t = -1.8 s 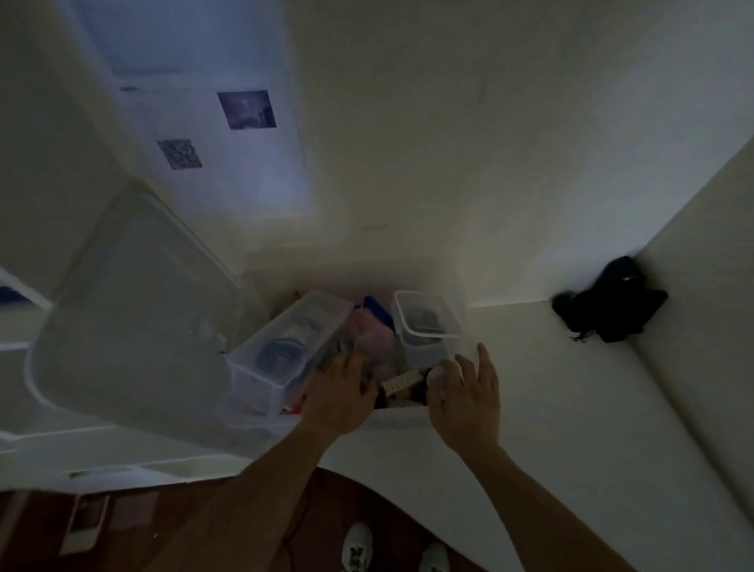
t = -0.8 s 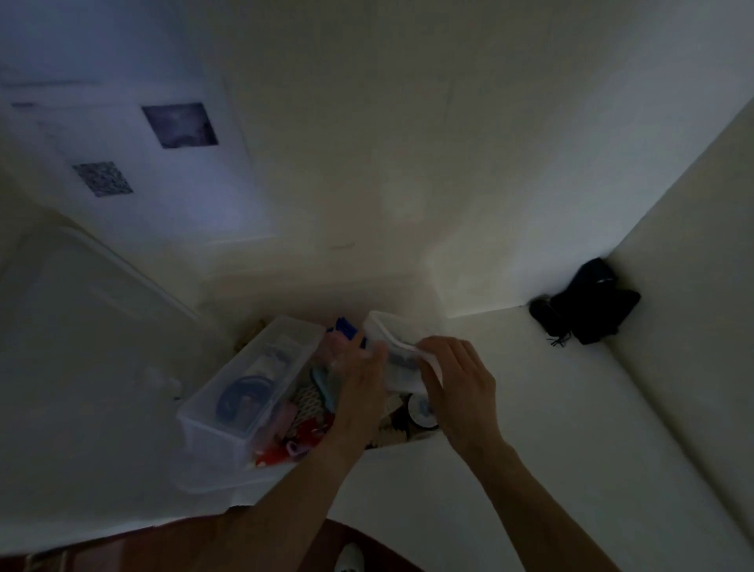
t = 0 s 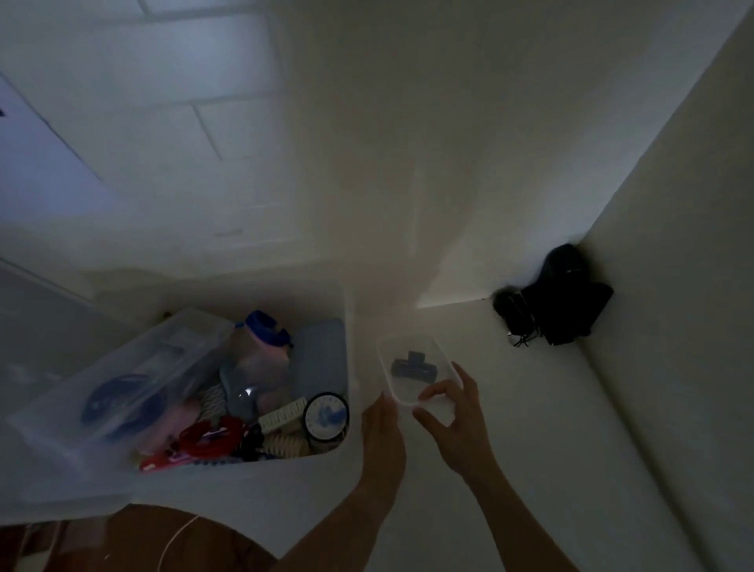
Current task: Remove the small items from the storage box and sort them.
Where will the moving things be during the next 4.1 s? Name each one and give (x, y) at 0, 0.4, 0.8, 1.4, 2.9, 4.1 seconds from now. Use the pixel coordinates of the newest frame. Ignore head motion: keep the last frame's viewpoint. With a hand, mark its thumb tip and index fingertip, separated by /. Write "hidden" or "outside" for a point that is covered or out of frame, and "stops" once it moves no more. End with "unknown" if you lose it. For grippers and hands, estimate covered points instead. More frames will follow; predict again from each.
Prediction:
small clear lidded container: (413, 370) (389, 343) stops
long clear plastic box: (124, 395) (124, 395) (124, 395) (124, 395) (432, 418) (481, 363)
left hand: (395, 385)/(397, 392) (378, 386)/(368, 373) (386, 380)/(358, 374) (358, 430)/(374, 438) (341, 438)/(389, 323) (464, 422)/(459, 382)
right hand: (412, 413)/(422, 397) (402, 382)/(424, 367) (430, 359)/(426, 360) (410, 391)/(426, 388) (473, 535)/(498, 390) (524, 346)/(546, 367)

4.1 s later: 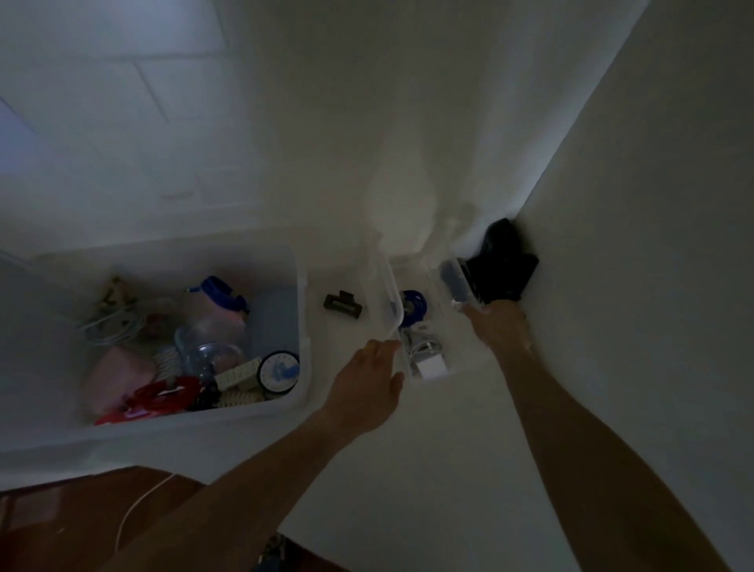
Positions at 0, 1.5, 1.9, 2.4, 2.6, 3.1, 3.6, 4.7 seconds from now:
jar with black-rimmed lid: (279, 373) (385, 352) (500, 412) (527, 326) stops
blue binder clip: hidden (495, 504) (495, 504) (495, 504) (495, 504) (412, 440) (341, 385) hidden
blue plastic ring: (222, 294) (222, 294) (222, 294) (222, 294) (222, 294) (222, 294) (222, 294) (223, 278)
left hand: (401, 368)/(398, 336) (225, 369)/(227, 362) (276, 379)/(268, 361) (322, 379)/(314, 361) (320, 380)/(312, 362) (323, 384)/(311, 353) (188, 378)/(189, 372) (187, 286)/(185, 266)
right hand: (458, 307)/(476, 324) (343, 365)/(394, 330) (484, 417)/(527, 407) (512, 321)/(551, 325) (507, 319)/(556, 320) (449, 487)/(451, 468) (341, 391)/(345, 379) (221, 322)/(234, 298)

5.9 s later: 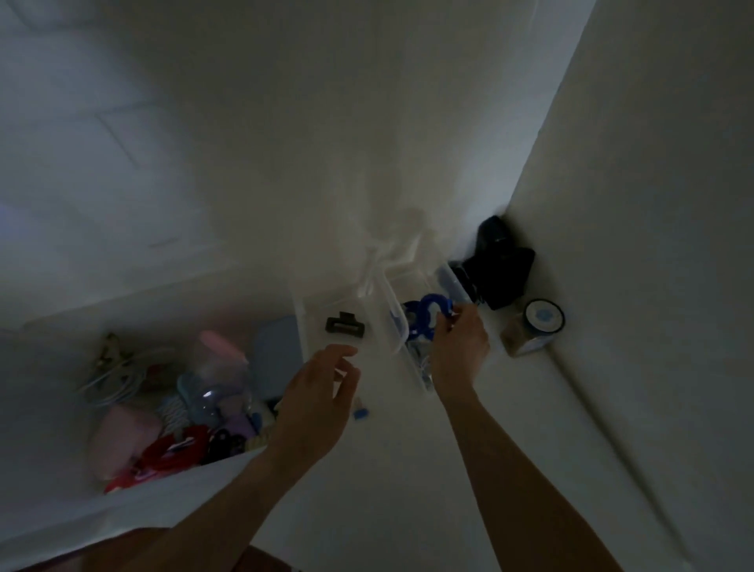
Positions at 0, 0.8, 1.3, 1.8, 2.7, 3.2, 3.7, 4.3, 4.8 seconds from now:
blue plastic ring: (435, 315) (409, 309) stops
round clear tub with pink item: (222, 399) (222, 399) (219, 382) (221, 384) (425, 483) (389, 459) (445, 440) (448, 424) (460, 428)
round clear lid: hidden hidden (201, 375) (196, 363) (430, 484) (466, 432) (504, 455) hidden hidden
left hand: (352, 370)/(357, 354) (137, 426)/(140, 406) (110, 440)/(107, 413) (166, 423)/(183, 383) (440, 516)/(424, 433) (401, 495)/(370, 435) (451, 472)/(421, 413) (449, 454)/(416, 403) (200, 397)/(203, 382)
right hand: (446, 315)/(452, 312) (224, 386)/(233, 360) (214, 402)/(212, 355) (209, 424)/(229, 352) (421, 524)/(424, 431) (445, 456)/(474, 420) (528, 450)/(528, 444) (483, 415)/(469, 429) (239, 378)/(244, 369)

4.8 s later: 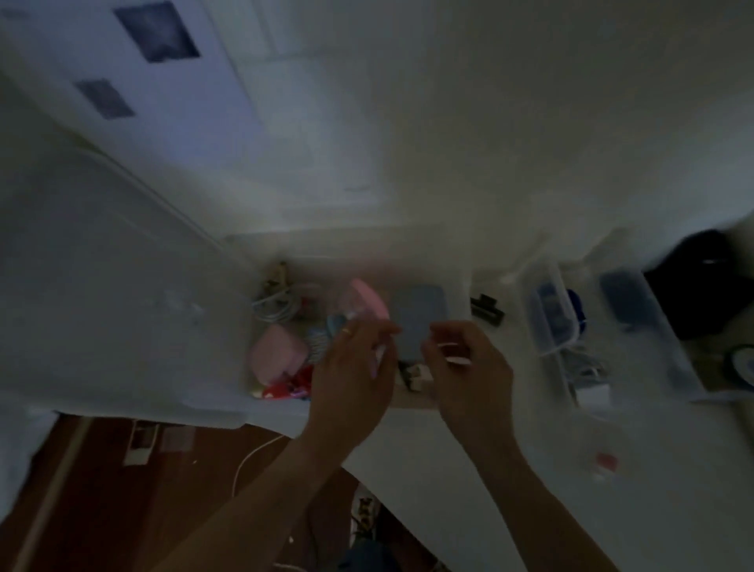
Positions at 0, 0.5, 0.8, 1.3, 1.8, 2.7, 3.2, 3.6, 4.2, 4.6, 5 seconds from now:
jar with round pink lid: (365, 302) (353, 298) (363, 282) (702, 520) (738, 446) hidden hidden hidden (734, 441) stops
coiled white cable: (276, 307) (276, 307) (276, 307) (276, 307) (276, 307) (276, 307) (288, 300) (315, 300) (549, 368) (629, 352) (603, 336)
tan hair claw clip: (277, 280) (277, 280) (277, 280) (277, 280) (277, 280) (277, 280) (277, 280) (277, 276) (440, 304) (547, 384) (604, 447)
left hand: (389, 347)/(393, 334) (306, 347)/(306, 331) (327, 268)/(333, 277) (751, 509)/(677, 464) (670, 473)/(660, 476) (265, 328)/(246, 292) (272, 324)/(276, 315) (292, 290)/(295, 274) (456, 321)/(441, 286) (585, 409)/(559, 394) (614, 441)/(604, 435)
right hand: (428, 341)/(432, 333) (341, 308)/(366, 295) (357, 317)/(377, 268) outside outside (289, 326)/(312, 312) (276, 292)/(296, 299) (304, 302)/(301, 304) (555, 389)/(561, 371) (644, 371)/(648, 365) (640, 457)/(635, 446)

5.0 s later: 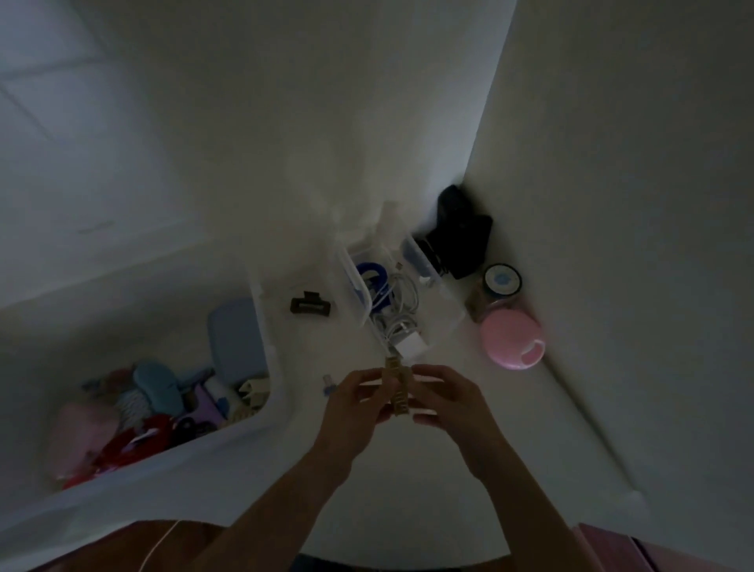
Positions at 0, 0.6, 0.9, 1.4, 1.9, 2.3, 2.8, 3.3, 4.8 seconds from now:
tan hair claw clip: (397, 386) (462, 410) (462, 399) (312, 330) hidden hidden hidden hidden (310, 330)
clear container with gray-blue lid: (237, 340) (237, 340) (237, 340) (237, 340) (237, 340) (228, 330) (107, 310) (233, 400) (559, 452)
left hand: (393, 378)/(392, 376) (382, 414)/(400, 430) (369, 417)/(387, 430) (313, 425)/(331, 435) (103, 413)/(112, 414) (117, 392)/(127, 381) (74, 333)/(139, 333) (228, 413)/(265, 387) (541, 424)/(514, 408)
right hand: (409, 383)/(410, 375) (472, 422)/(472, 417) (480, 401)/(472, 402) (311, 339)/(310, 342) (180, 350)/(189, 337) (205, 363)/(221, 342) (107, 333)/(110, 306) (210, 525)/(226, 442) (584, 479)/(603, 466)

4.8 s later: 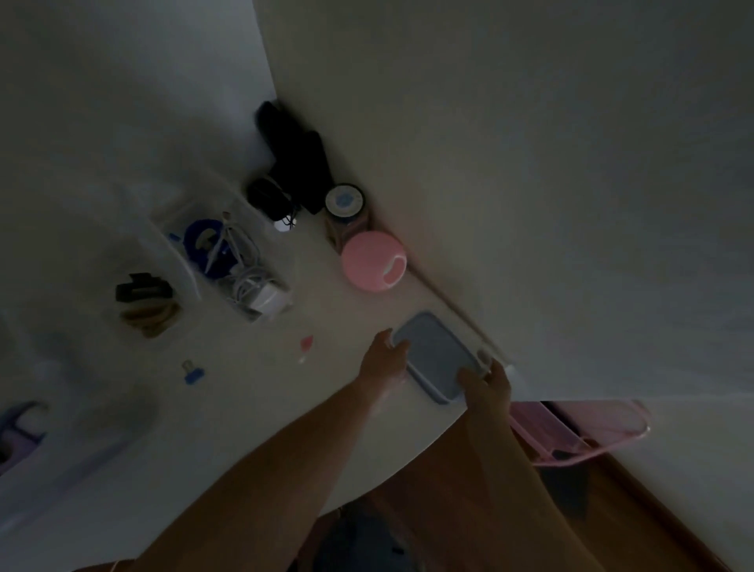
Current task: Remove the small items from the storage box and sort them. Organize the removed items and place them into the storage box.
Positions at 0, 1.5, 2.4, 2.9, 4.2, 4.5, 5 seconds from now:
clear container with gray-blue lid: (436, 356) (434, 339) hidden hidden (426, 344) (426, 344) hidden
teal hair brush: outside outside outside outside (418, 365) (434, 350) hidden
left hand: (411, 337)/(391, 329) (322, 377)/(330, 359) outside outside (222, 394)/(225, 360) (270, 382)/(274, 355) outside
right hand: (458, 373)/(475, 355) (471, 331)/(462, 326) outside outside (418, 388)/(423, 395) (445, 371)/(452, 367) outside

